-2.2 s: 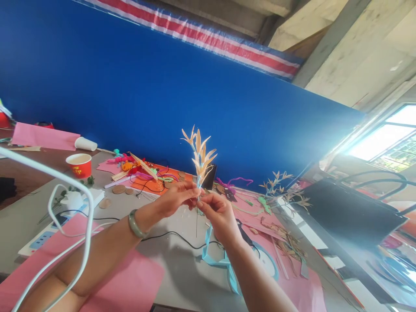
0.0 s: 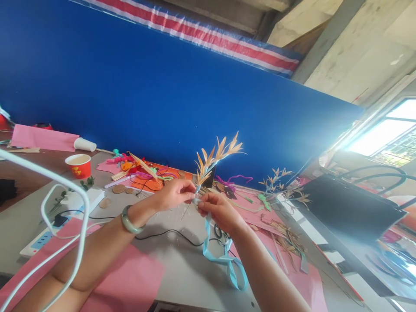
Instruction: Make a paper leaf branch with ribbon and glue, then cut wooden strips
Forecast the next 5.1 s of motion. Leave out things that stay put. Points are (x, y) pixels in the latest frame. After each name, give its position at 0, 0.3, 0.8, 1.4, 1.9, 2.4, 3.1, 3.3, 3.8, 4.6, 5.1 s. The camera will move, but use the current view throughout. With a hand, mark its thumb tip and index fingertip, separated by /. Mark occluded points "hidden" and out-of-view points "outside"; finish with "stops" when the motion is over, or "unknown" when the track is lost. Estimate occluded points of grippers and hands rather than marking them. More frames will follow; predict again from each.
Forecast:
paper leaf branch: (209, 167) (210, 169) (204, 170) (190, 162) (196, 163) (199, 163) (207, 168) (203, 166) (194, 166) (201, 163) (191, 164)
light blue ribbon: (216, 257) (219, 261) (216, 257) (207, 247) (205, 246) (204, 246) (203, 246) (202, 247) (205, 248) (206, 254) (207, 255)
left hand: (197, 196)/(194, 195) (196, 197)/(194, 197) (193, 196)/(192, 195) (199, 193)/(193, 193) (198, 195)/(201, 196) (200, 196)/(194, 198) (198, 193)/(202, 199) (198, 196)/(199, 200) (200, 192)/(192, 195) stops
right hand: (199, 203)/(203, 205) (197, 201)/(198, 205) (194, 200)/(197, 204) (194, 198)/(196, 203) (197, 199)/(200, 204) (195, 200)/(198, 205) (196, 200)/(198, 205) (195, 200)/(199, 206) (194, 199)/(195, 203) stops

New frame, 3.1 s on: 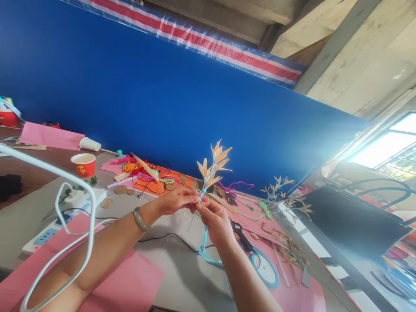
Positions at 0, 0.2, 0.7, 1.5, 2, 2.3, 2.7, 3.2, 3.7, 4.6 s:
paper leaf branch: (211, 173) (206, 170) (197, 170) (204, 168) (194, 168) (191, 168) (198, 168) (196, 169) (197, 166) (193, 170)
light blue ribbon: (204, 252) (203, 253) (206, 254) (207, 260) (208, 262) (206, 261) (207, 262) (207, 261) (208, 259) (212, 267)
left hand: (201, 198)/(204, 204) (201, 200)/(201, 204) (202, 196)/(194, 199) (201, 199)/(198, 201) (200, 198)/(195, 200) (199, 197)/(194, 199) (200, 200)/(203, 201) (202, 197)/(196, 201) (200, 195)/(197, 198) (200, 196)/(193, 198)

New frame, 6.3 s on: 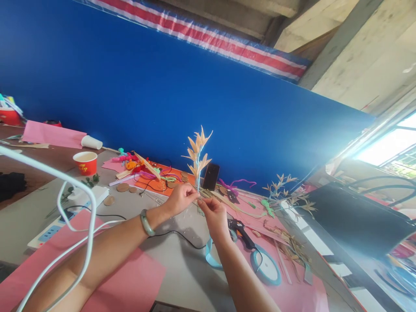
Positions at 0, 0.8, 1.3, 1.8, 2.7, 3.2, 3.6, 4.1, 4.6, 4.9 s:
paper leaf branch: (198, 163) (195, 162) (194, 165) (194, 170) (194, 173) (194, 176) (196, 177) (199, 179) stops
light blue ribbon: (210, 257) (210, 257) (210, 258) (219, 261) (230, 259) (240, 277) (241, 278) (238, 275) (235, 272) (233, 275)
black hot glue gun: (240, 231) (240, 231) (240, 231) (240, 231) (240, 231) (240, 231) (237, 229) (241, 225) (240, 234) (230, 233)
left hand: (200, 193)/(197, 198) (202, 194)/(197, 196) (202, 198)/(196, 198) (202, 202)/(196, 203) (200, 204)/(197, 202) (199, 208)/(197, 206) (201, 210)/(199, 207) (202, 211)/(201, 207) stops
right hand: (199, 200)/(200, 204) (198, 199)/(198, 203) (198, 201)/(198, 206) (204, 205)/(206, 212) (210, 207)/(214, 214) (252, 220)/(254, 226) (247, 234)/(252, 242) (242, 227)/(246, 236) (235, 241)/(237, 242) (225, 241)/(226, 249)

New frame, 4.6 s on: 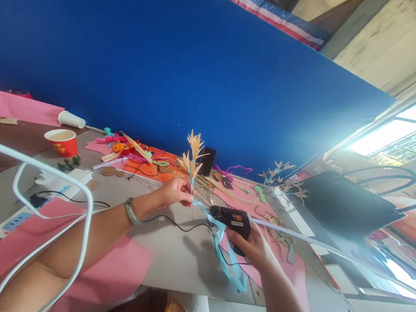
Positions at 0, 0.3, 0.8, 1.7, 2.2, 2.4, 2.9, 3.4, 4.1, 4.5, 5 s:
light blue ribbon: (224, 260) (223, 263) (217, 259) (216, 261) (215, 262) (215, 262) (215, 262) (214, 261) stops
black hot glue gun: (233, 222) (223, 221) (224, 218) (219, 219) stops
right hand: (227, 228)/(229, 229) (216, 229)/(217, 236) (215, 226)/(213, 228) (213, 228)/(216, 236) (212, 228)/(215, 236) (213, 228)/(214, 235) (212, 227)/(213, 230) (213, 227)/(216, 235) (213, 228)/(217, 238) (213, 227)/(217, 237) (212, 227)/(215, 234)

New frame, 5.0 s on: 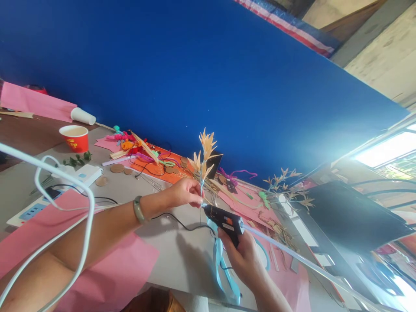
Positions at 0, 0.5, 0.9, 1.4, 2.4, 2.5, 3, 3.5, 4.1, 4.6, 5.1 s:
black hot glue gun: (226, 222) (226, 222) (227, 221) (228, 222) (226, 224) (226, 224) (225, 224) (226, 224) (239, 221) (251, 220) (253, 226)
right hand: (220, 230)/(222, 237) (220, 230)/(220, 235) (220, 229)/(222, 235) (221, 229)/(222, 235) (220, 231)/(223, 240) (221, 231)/(223, 239) (220, 231)/(224, 241) (221, 232)/(225, 241) (230, 226)/(231, 232) (246, 223)/(249, 232) (227, 216)/(224, 215)

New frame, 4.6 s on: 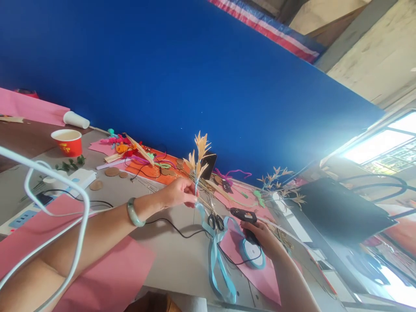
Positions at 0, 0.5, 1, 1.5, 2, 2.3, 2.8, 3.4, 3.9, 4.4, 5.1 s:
paper leaf branch: (198, 162) (200, 166) (201, 164) (195, 162) (185, 166) (188, 164) (198, 162) (198, 161) (194, 157) (206, 158) (208, 160)
light blue ribbon: (215, 260) (217, 261) (207, 258) (209, 261) (208, 259) (208, 259) (207, 260) (205, 260) (209, 258) (212, 258) (214, 258)
black hot glue gun: (245, 218) (246, 223) (248, 230) stops
left hand: (200, 201)/(198, 197) (201, 206)/(198, 200) (195, 200)/(194, 199) (194, 196)/(192, 197) (195, 195)/(192, 199) (195, 196)/(191, 198) (196, 195)/(192, 195) (193, 192)/(190, 193) (194, 192)/(190, 192) (202, 195)/(199, 195) (203, 199)/(199, 197)
right hand: (241, 221)/(244, 230) (221, 215)/(219, 215) (200, 207)/(203, 214) (198, 205)/(201, 211) (198, 206)/(200, 212) (198, 206)/(200, 211) (197, 205)/(199, 211) (192, 208)/(197, 199) (190, 205)/(194, 211) (196, 206)/(194, 209) (197, 209)/(193, 209)

